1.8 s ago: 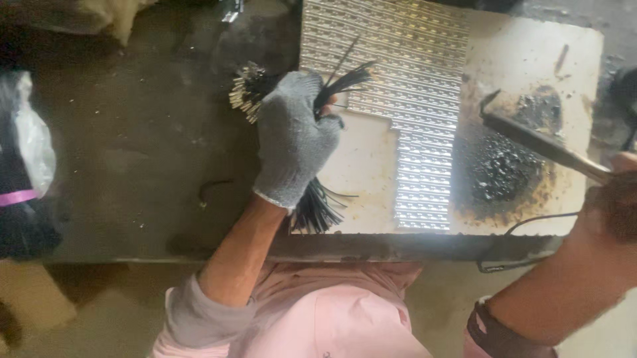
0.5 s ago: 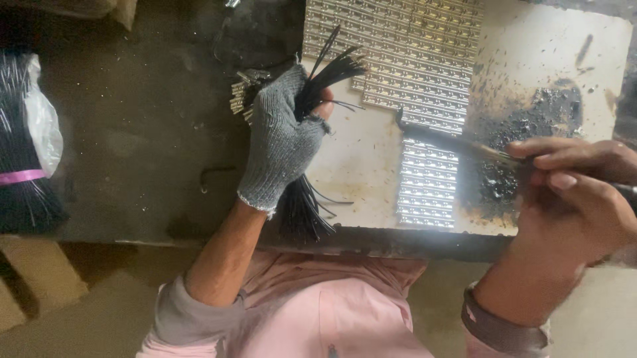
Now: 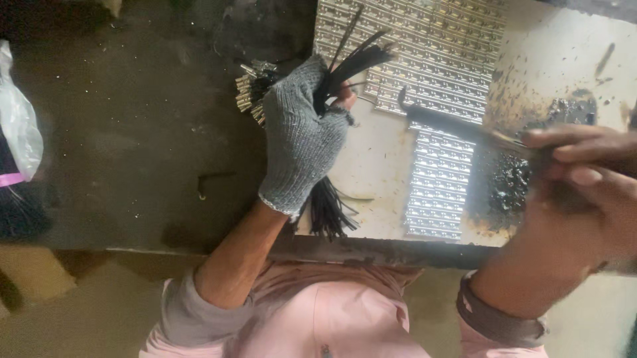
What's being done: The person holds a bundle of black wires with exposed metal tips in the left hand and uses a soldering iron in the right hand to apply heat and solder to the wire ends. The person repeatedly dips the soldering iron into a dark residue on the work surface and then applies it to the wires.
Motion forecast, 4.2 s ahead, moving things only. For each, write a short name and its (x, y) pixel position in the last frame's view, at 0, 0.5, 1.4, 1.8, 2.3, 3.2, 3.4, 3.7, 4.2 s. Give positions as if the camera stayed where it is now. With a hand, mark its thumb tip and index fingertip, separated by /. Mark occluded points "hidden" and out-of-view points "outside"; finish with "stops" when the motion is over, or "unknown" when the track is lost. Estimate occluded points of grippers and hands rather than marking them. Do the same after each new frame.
bundle of black wires: (314, 114) (319, 119) (319, 119) (285, 141) (293, 154) (324, 126) (325, 124) (326, 124) (190, 136)
soldering iron: (532, 153) (503, 137) (561, 144) (635, 246) (618, 235) (520, 143) (519, 143) (581, 167) (626, 253)
left hand: (356, 86)/(344, 94) (349, 96)/(341, 99) (345, 98)/(341, 98) (299, 110)/(302, 108) (328, 127)/(329, 126) (355, 98)/(354, 100) (355, 100)/(356, 99) (355, 98)/(358, 96) (228, 111)/(227, 98)
right hand: (567, 157)/(571, 170) (524, 134)/(535, 145) (588, 165)/(574, 169) outside outside/(630, 272) (553, 128)/(551, 161) (553, 138)/(541, 158) outside/(622, 196) outside

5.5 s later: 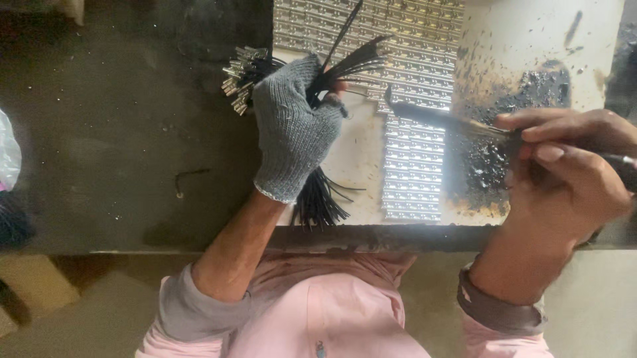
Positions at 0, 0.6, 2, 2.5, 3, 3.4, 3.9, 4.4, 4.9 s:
bundle of black wires: (304, 114) (308, 113) (294, 142) (317, 127) (317, 128) (318, 129) (317, 127) (174, 156) (287, 140)
soldering iron: (513, 139) (489, 119) (603, 207) (521, 152) (502, 139) (506, 125) (603, 190) (603, 212) (588, 188)
left hand: (336, 83)/(337, 83) (331, 88)/(336, 87) (324, 119)/(333, 119) (346, 100)/(351, 100) (346, 106)/(352, 102) (344, 108)/(351, 102) (342, 105)/(348, 102) (188, 126)/(185, 126) (318, 114)/(319, 113)
right hand: (544, 133)/(541, 152) (508, 106)/(521, 139) (636, 235)/(626, 235) (550, 149)/(553, 162) (524, 132)/(532, 147) (540, 114)/(545, 143) outside/(629, 226) outside/(628, 239) (630, 214)/(617, 219)

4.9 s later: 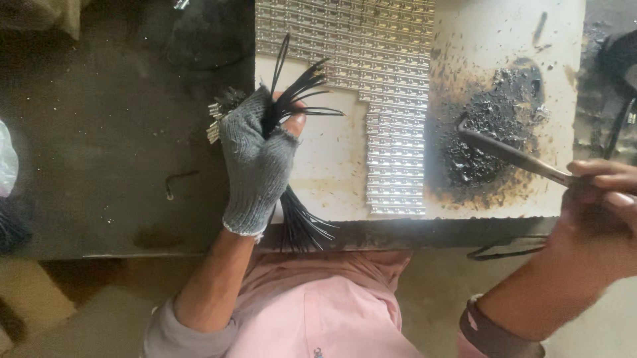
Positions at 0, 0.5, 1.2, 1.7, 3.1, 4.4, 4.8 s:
bundle of black wires: (271, 139) (288, 118) (298, 118) (301, 119) (225, 113) (247, 88) (244, 97)
soldering iron: (565, 179) (499, 130) (471, 118) (476, 119) (544, 161) (498, 85) (605, 197)
left hand: (299, 114)/(300, 113) (325, 91)/(309, 100) (323, 92)/(312, 100) (321, 92)/(314, 100) (254, 79)/(254, 78) (278, 64)/(268, 67) (265, 77)/(260, 80)
right hand: (607, 202)/(595, 208) (540, 142)/(535, 149) (496, 132)/(499, 123) (517, 121)/(506, 133) (589, 188)/(575, 196) (560, 87)/(548, 103) outside

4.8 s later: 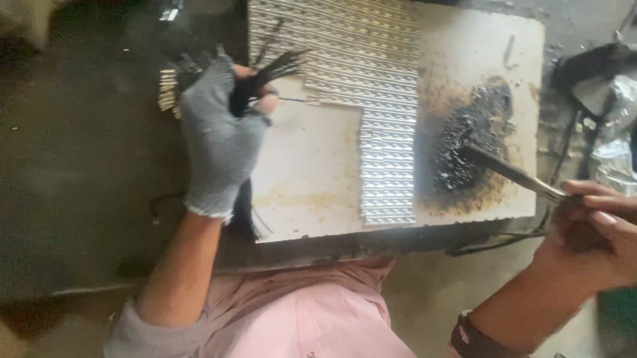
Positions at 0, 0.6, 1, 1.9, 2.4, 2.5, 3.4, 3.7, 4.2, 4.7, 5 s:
bundle of black wires: (239, 114) (228, 169) (250, 156) (260, 118) (261, 121) (259, 119) (199, 165) (270, 163) (282, 138) (263, 123) (267, 113)
soldering iron: (562, 200) (549, 210) (540, 196) (431, 104) (432, 123) (437, 115) (541, 206) (532, 198) (509, 185) (482, 167) (449, 122)
left hand: (261, 95)/(256, 98) (255, 137)/(250, 140) (280, 134)/(274, 134) (285, 90)/(271, 80) (283, 94)/(272, 81) (282, 91)/(271, 78) (207, 124)/(206, 127) (295, 141)/(297, 138) (305, 115)/(304, 111) (289, 101)/(286, 98) (294, 85)/(287, 90)
right hand: (604, 223)/(591, 225) (576, 218)/(564, 227) (572, 221)/(562, 229) (451, 95)/(460, 124) (446, 121)/(436, 123) (464, 123)/(452, 130) (568, 220)/(556, 216) (560, 222)/(550, 220) (539, 207)/(536, 212) (522, 169)/(507, 185) (484, 117)/(476, 139)

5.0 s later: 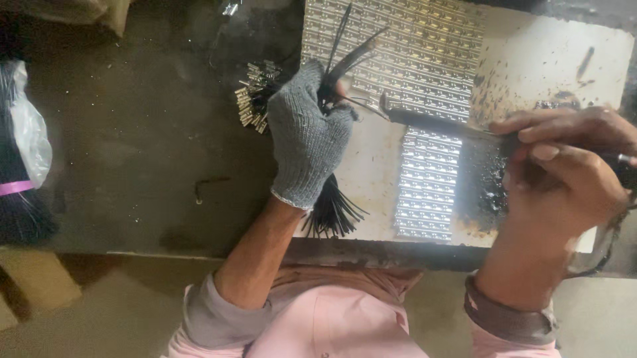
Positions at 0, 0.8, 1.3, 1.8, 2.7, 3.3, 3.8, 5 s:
bundle of black wires: (317, 114) (317, 117) (315, 118) (317, 115) (259, 179) (321, 127) (322, 129) (327, 130)
soldering iron: (510, 141) (493, 125) (473, 129) (509, 119) (621, 245) (546, 158) (525, 135) outside
left hand: (346, 88)/(338, 93) (342, 96)/(341, 87) (342, 101)/(336, 89) (339, 95)/(339, 86) (280, 144)/(283, 146) (354, 102)/(349, 101) (359, 103)/(353, 104) (356, 102)/(354, 108)
right hand: (552, 140)/(539, 164) (546, 133)/(529, 151) (481, 128)/(482, 131) (538, 122)/(526, 134) outside (569, 159)/(569, 173) (548, 124)/(551, 140) outside

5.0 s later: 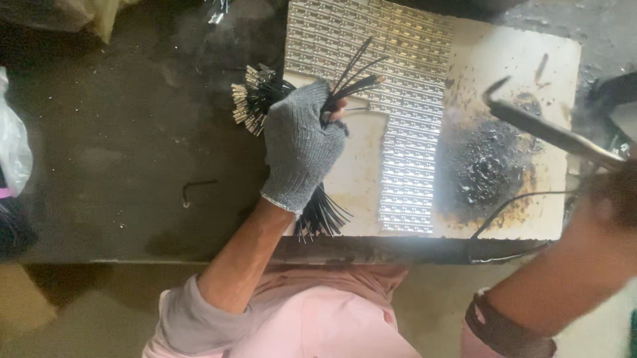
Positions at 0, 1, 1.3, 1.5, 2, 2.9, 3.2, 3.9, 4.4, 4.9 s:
bundle of black wires: (311, 131) (287, 171) (287, 171) (286, 171) (297, 176) (297, 177) (298, 177) (227, 197) (288, 160) (314, 125)
soldering iron: (602, 157) (590, 252) (593, 243) (591, 243) (567, 232) (469, 225) (581, 229) (581, 251) (565, 233) (503, 147)
left hand: (337, 104)/(335, 109) (322, 151)/(313, 156) (323, 151)/(315, 154) (322, 150)/(315, 153) (325, 161)/(321, 160) (329, 166)/(326, 163) (329, 162)/(325, 161) (253, 166)/(249, 169) (315, 137)/(319, 136) (351, 104)/(342, 107)
right hand: (633, 178)/(609, 179) (615, 260)/(598, 259) (625, 251)/(608, 251) (624, 248)/(608, 258) (596, 252)/(590, 260) (496, 225)/(493, 232) (606, 250)/(597, 251) (616, 257)/(597, 270) (591, 256)/(582, 260) (532, 144)/(535, 157)

